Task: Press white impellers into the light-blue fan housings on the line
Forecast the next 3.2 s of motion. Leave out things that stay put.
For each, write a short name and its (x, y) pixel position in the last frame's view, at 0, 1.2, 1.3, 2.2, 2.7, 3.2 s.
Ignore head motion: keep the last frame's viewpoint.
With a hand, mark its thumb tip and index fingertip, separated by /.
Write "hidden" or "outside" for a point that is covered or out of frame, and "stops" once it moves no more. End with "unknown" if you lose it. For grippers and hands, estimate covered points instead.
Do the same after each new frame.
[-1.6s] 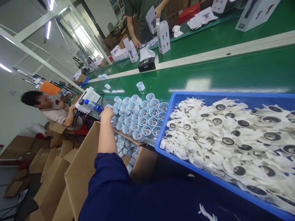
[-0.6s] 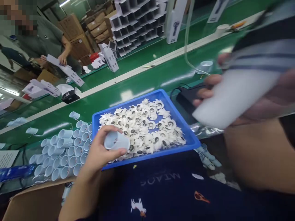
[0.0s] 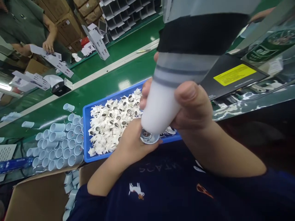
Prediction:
light-blue fan housing: (150, 136) (100, 124) (104, 122) (120, 130) (123, 131) (119, 133)
white dispenser syringe with black tape: (177, 74) (208, 83) stops
white plastic impeller: hidden hidden hidden (133, 122) (126, 129) (122, 129)
left hand: (159, 139)/(152, 129) (108, 128)/(92, 116) (110, 127)/(97, 115) (126, 136)/(118, 119) (125, 133)/(123, 121) (123, 135)/(118, 123)

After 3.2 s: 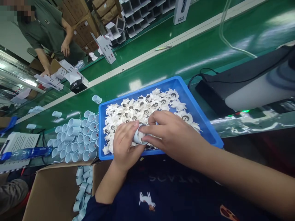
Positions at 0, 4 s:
light-blue fan housing: (140, 135) (119, 94)
light-blue fan housing: (96, 99) (90, 132)
white plastic impeller: (143, 131) (119, 92)
left hand: (143, 137)/(141, 124) (106, 128)/(95, 120)
right hand: (144, 135)/(142, 133) (142, 132)/(134, 131)

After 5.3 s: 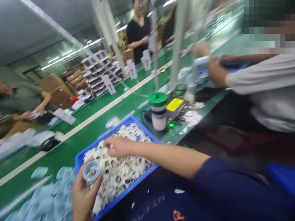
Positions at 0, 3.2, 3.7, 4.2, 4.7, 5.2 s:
light-blue fan housing: (92, 173) (104, 134) stops
light-blue fan housing: (39, 173) (138, 171) (134, 168) (81, 177) (79, 183) (87, 178)
white dispenser syringe with black tape: (159, 113) hidden (151, 120) (152, 129) stops
left hand: (98, 173)/(91, 164) (148, 167)/(138, 166) (145, 176)/(134, 155) (96, 171)/(83, 169) (96, 174)/(83, 172) (103, 176)/(87, 168)

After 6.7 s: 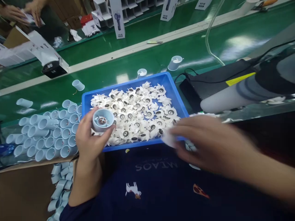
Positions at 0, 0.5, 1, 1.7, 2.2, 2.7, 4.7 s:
light-blue fan housing: (103, 120) (104, 115) (85, 117) (82, 118) (92, 131) (130, 125) (138, 69)
light-blue fan housing: (78, 85) (78, 85) (78, 85) (78, 85) (78, 85) (78, 85) (132, 136)
white plastic impeller: hidden hidden hidden hidden (122, 117) (136, 123) (138, 66)
left hand: (114, 125)/(100, 108) (115, 119)/(101, 103) (101, 119)/(81, 107) (98, 120)/(80, 106) (111, 133)/(88, 117) (136, 128)/(132, 114) (135, 143)/(129, 119)

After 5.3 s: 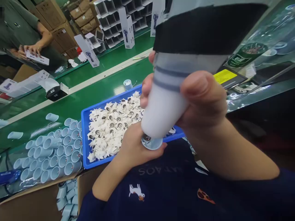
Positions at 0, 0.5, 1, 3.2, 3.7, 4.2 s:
light-blue fan housing: (152, 141) (143, 139) (76, 143) (101, 99) stops
light-blue fan housing: (52, 117) (52, 117) (52, 117) (52, 117) (57, 96) (129, 133)
white dispenser syringe with black tape: (180, 77) (201, 75) (198, 101) (198, 101) (198, 101) (189, 64)
left hand: (164, 142)/(154, 136) (149, 148)/(140, 119) (72, 142)/(51, 141) (77, 96)/(76, 95) (60, 95)/(57, 94) (138, 140)/(126, 117)

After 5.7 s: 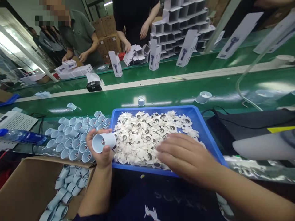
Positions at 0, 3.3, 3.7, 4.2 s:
light-blue fan housing: (104, 142) (158, 103) stops
light-blue fan housing: (71, 106) (157, 151) (173, 166) (169, 156)
white dispenser syringe with black tape: (270, 146) outside (267, 121) (275, 119)
left hand: (109, 146)/(95, 131) (175, 165)/(174, 142) (202, 177)/(189, 163) (184, 175)/(175, 139)

